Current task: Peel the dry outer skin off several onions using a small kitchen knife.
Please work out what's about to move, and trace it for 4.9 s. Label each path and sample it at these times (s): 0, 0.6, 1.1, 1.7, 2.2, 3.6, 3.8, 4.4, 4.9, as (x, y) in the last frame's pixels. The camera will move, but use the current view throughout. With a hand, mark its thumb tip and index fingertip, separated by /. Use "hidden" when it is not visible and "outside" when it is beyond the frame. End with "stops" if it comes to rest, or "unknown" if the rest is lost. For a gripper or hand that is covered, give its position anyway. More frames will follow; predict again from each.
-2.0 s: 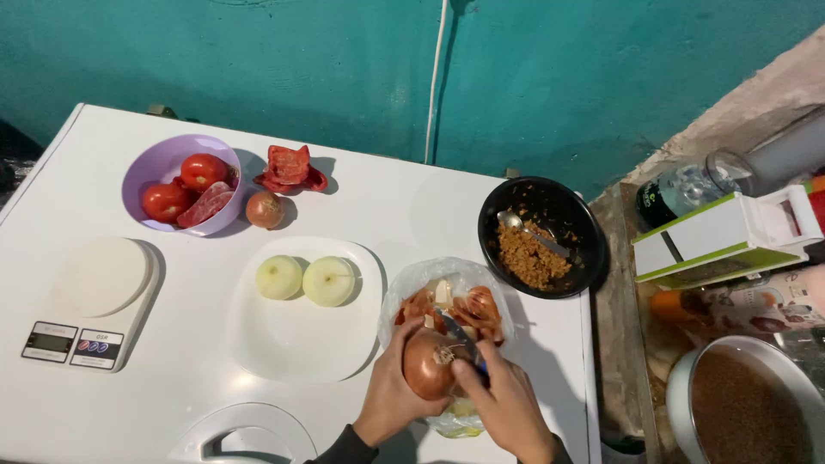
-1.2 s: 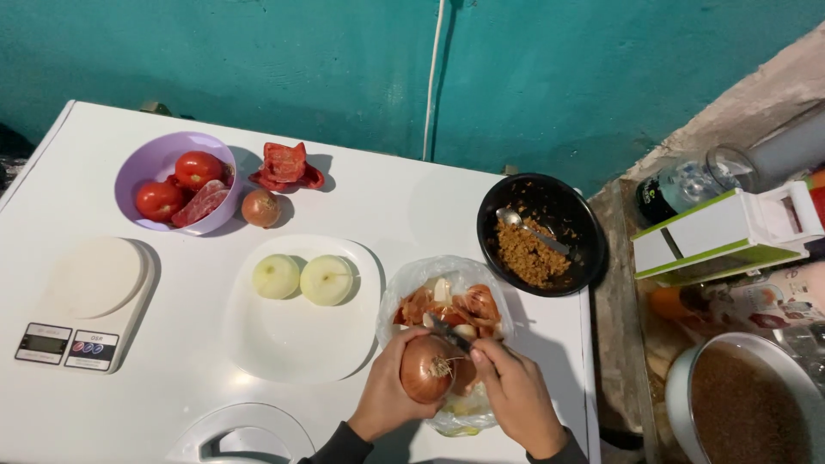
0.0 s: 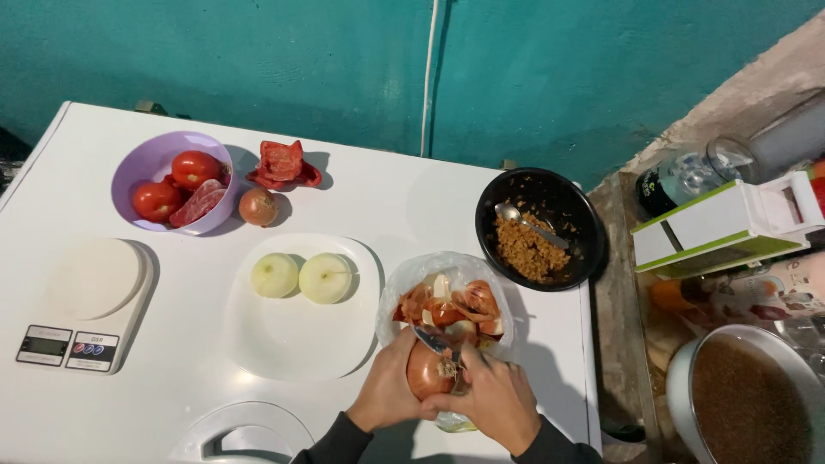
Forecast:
large yellow onion: (431, 369) (434, 369) (429, 373) (430, 358) (436, 366) (426, 353) (415, 352) (413, 338) (421, 342)
small blue-handled knife: (449, 353) (451, 350) (448, 371) (457, 367) (468, 370) (458, 356) (476, 353) (482, 335) (468, 350)
left hand: (441, 408)/(435, 337) (443, 404)/(431, 337) (433, 414)/(435, 338) (451, 376)/(424, 321) (438, 409)/(450, 332) (454, 368)/(413, 322) (438, 371)/(402, 322) (410, 337)/(417, 321) (434, 364)/(406, 310)
right hand: (423, 407)/(459, 354) (421, 414)/(467, 342) (425, 406)/(460, 374) (428, 382)/(462, 366) (445, 386)/(485, 378) (442, 359)/(465, 371) (455, 353)/(474, 348) (484, 356)/(489, 326) (475, 370)/(475, 341)

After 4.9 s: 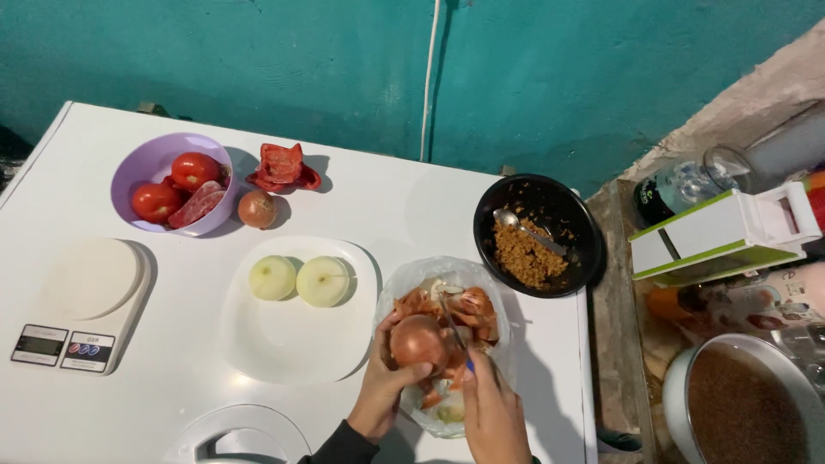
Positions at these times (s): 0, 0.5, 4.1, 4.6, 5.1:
left hand: (431, 368)/(404, 314) (419, 357)/(406, 316) (411, 343)/(402, 320) (412, 342)/(414, 329) (391, 333)/(406, 322)
right hand: (472, 374)/(472, 345) (478, 359)/(475, 364) unknown

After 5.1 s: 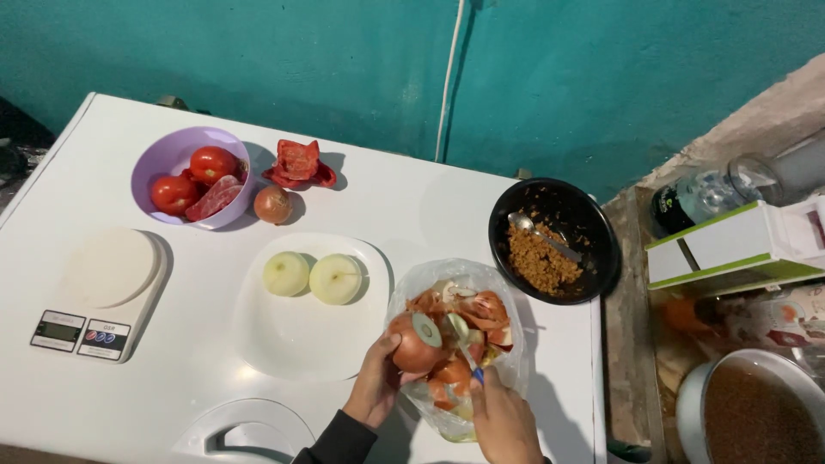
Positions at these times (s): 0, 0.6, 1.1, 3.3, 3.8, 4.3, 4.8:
large yellow onion: (415, 343) (427, 353) (397, 340) (414, 339) (418, 334) (388, 325) (422, 349)
small blue-handled knife: (473, 366) (464, 325) (484, 329) hidden hidden (450, 397) (471, 348)
left hand: (396, 332)/(411, 320) (413, 343)/(427, 323) (398, 332)/(399, 311) (425, 337)/(416, 312) (407, 321)/(418, 316) (384, 314)/(387, 306) (401, 328)/(425, 314)
right hand: (473, 376)/(482, 366) (458, 363)/(467, 307) (466, 361)/(485, 324) unknown

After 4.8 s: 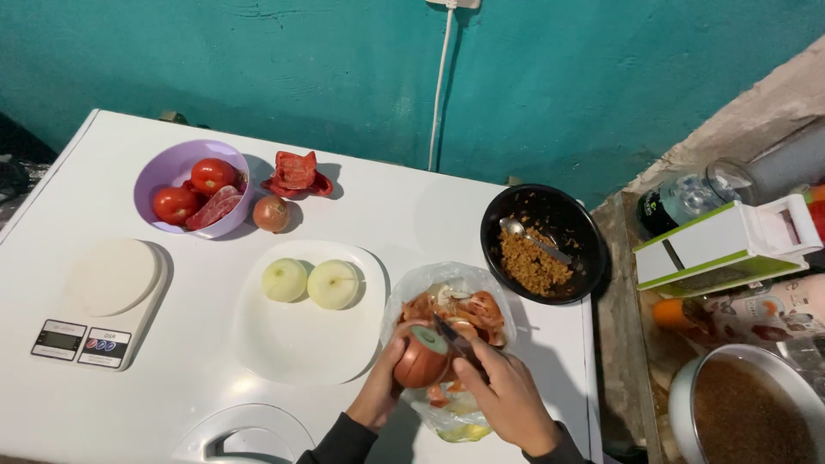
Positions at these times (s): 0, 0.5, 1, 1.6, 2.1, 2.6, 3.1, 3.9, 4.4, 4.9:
large yellow onion: (421, 357) (433, 371) (435, 372) (391, 344) (374, 339) (412, 357) (425, 373) (389, 345) (400, 350) (425, 375)
small blue-handled knife: (469, 354) (470, 364) (471, 371) (472, 387) (468, 362) (452, 350) (455, 366) (481, 382) (461, 346) (455, 369)
left hand: (401, 335)/(424, 323) (414, 339)/(441, 336) (417, 343)/(444, 341) (367, 315)/(407, 326) (348, 317)/(376, 314) (386, 324)/(418, 324) (408, 334)/(439, 346) (364, 317)/(399, 321) (380, 324)/(400, 321) (413, 336)/(441, 346)
right hand: (458, 361)/(461, 353) (433, 392)/(467, 374) (435, 396)/(463, 379) (449, 401)/(489, 395) (448, 363)/(479, 341) (424, 377)/(448, 340) (424, 397)/(475, 383) (461, 398)/(496, 388) (434, 382)/(464, 349) (425, 409)/(471, 388)

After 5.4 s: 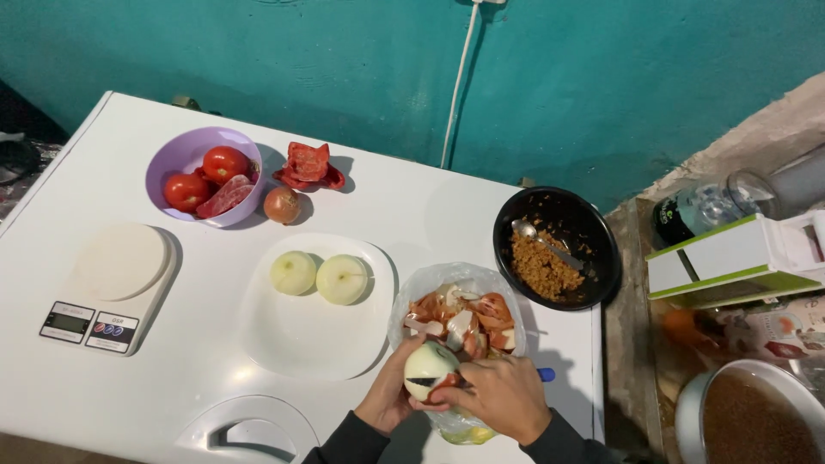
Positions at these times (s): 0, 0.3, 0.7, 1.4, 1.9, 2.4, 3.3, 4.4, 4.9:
large yellow onion: (432, 372) (400, 348) (403, 347) (427, 371) (436, 371) (403, 350) (428, 374) (426, 366) (402, 351)
small blue-handled knife: (459, 380) (483, 394) (496, 359) (453, 373) (462, 370) (489, 373) (454, 363) (458, 392) (500, 369)
left hand: (416, 331)/(443, 340) (379, 316)/(421, 327) (382, 316)/(414, 322) (410, 329)/(443, 348) (424, 338)/(446, 345) (383, 318)/(414, 328) (418, 337)/(441, 340) (415, 328)/(439, 335) (382, 321)/(406, 318)
right hand: (434, 403)/(474, 392) (453, 415)/(485, 393) (474, 360)/(498, 342) (430, 388)/(469, 391) (444, 381)/(467, 378) (468, 379)/(498, 364) (427, 397)/(468, 381) (435, 421)/(470, 398) (489, 373)/(506, 355)

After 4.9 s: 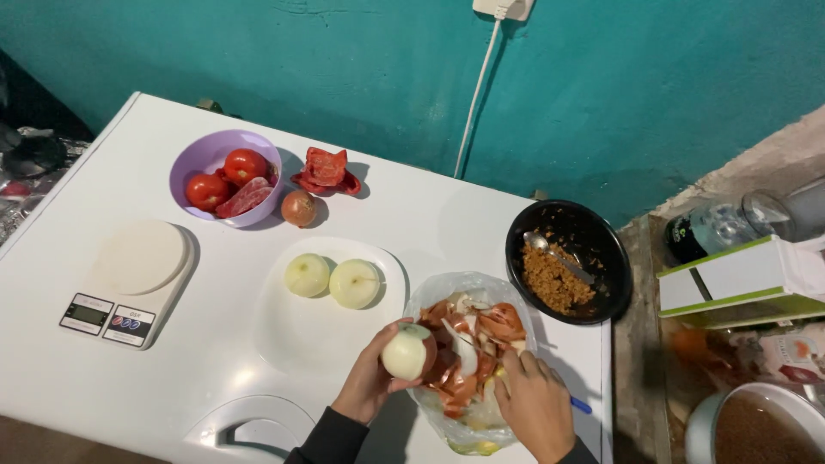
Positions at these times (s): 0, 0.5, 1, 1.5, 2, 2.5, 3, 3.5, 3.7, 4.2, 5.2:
large yellow onion: (409, 353) (437, 385) (437, 384) (438, 384) (396, 344) (416, 356) (433, 375) (434, 378) (435, 373) (390, 340) (426, 379)
small blue-handled knife: (505, 375) (457, 367) (461, 374) (465, 388) (493, 389) (487, 347) (466, 366) (463, 380) (464, 378) (492, 370) (456, 364)
left hand: (390, 323)/(412, 321) (432, 339)/(454, 349) (432, 344)/(454, 355) (435, 344)/(457, 359) (370, 322)/(413, 326) (397, 328)/(419, 327) (420, 336)/(443, 348) (422, 338)/(451, 355) (418, 331)/(454, 351) (362, 310)/(407, 319) (417, 339)/(445, 366)
right hand: (494, 379)/(512, 361) (433, 427)/(464, 383) (441, 432)/(474, 393) (442, 421)/(473, 399) (470, 402)/(501, 382) (469, 363)/(485, 340) (440, 410)/(470, 384) (439, 403)/(472, 394) (447, 390)/(476, 385) (478, 376)/(505, 365) (433, 416)/(476, 386)

